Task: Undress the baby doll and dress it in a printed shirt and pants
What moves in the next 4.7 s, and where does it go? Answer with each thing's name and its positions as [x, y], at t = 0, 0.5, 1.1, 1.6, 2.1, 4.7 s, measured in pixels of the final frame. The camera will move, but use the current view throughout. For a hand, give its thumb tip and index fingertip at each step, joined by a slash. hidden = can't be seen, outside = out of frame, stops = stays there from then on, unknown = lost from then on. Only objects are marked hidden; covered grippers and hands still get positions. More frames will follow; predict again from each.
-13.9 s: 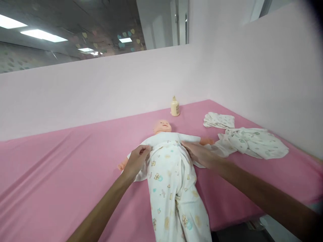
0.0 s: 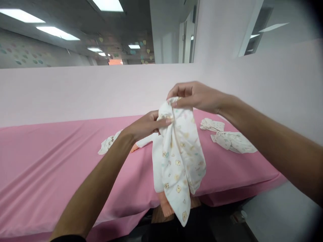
white pants with yellow and teal print: [180, 155] [177, 145] [176, 118] [184, 111] [179, 130] [100, 158]
left hand: [170, 121]/[167, 124] [151, 103]/[145, 108] [176, 92]/[175, 101] [177, 130]/[176, 127] [176, 133]/[176, 130] [158, 155]/[154, 143]
right hand: [175, 108]/[172, 103] [185, 104]/[198, 100] [170, 103]/[170, 89] [182, 76]/[184, 70] [183, 117]/[184, 114] unknown

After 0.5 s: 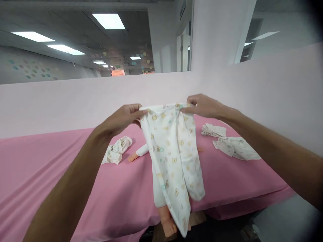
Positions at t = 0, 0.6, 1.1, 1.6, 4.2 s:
white pants with yellow and teal print: [174, 158] [172, 129] [181, 122] [177, 141] [95, 172]
left hand: [149, 112]/[143, 118] [173, 102]/[172, 109] [177, 139]/[176, 135] [176, 141]/[176, 139] [157, 166]/[154, 152]
right hand: [183, 112]/[197, 108] [168, 112]/[167, 98] [179, 85]/[181, 79] [182, 125]/[183, 121] unknown

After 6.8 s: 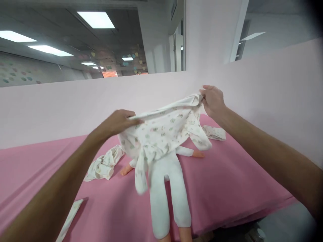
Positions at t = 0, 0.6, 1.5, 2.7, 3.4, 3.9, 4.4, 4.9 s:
baby doll with white cloth body: [166, 167] [166, 167] [166, 167] [166, 167] [167, 152] [189, 141] [206, 138] [208, 138]
white baby shirt with green print: [161, 134] [169, 191] [164, 186] hidden [161, 205] [153, 198] [154, 202] [160, 179]
left hand: [144, 121]/[131, 125] [141, 223]/[141, 218] [130, 167]/[127, 173] unknown
right hand: [201, 93]/[204, 87] [215, 183]/[214, 182] [179, 151]/[183, 155] unknown

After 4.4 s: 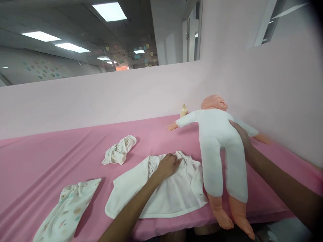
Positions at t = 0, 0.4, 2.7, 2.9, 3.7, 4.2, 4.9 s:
baby doll with white cloth body: [218, 130] [221, 130] [188, 152] [183, 152] [178, 155] [179, 155] [184, 152]
white baby shirt with green print: [161, 188] [168, 168] [156, 166] [156, 166] [159, 165] [160, 165] [155, 162]
left hand: [180, 157]/[178, 161] [190, 141]/[189, 142] [177, 143]/[179, 144] [175, 144]/[176, 143] unknown

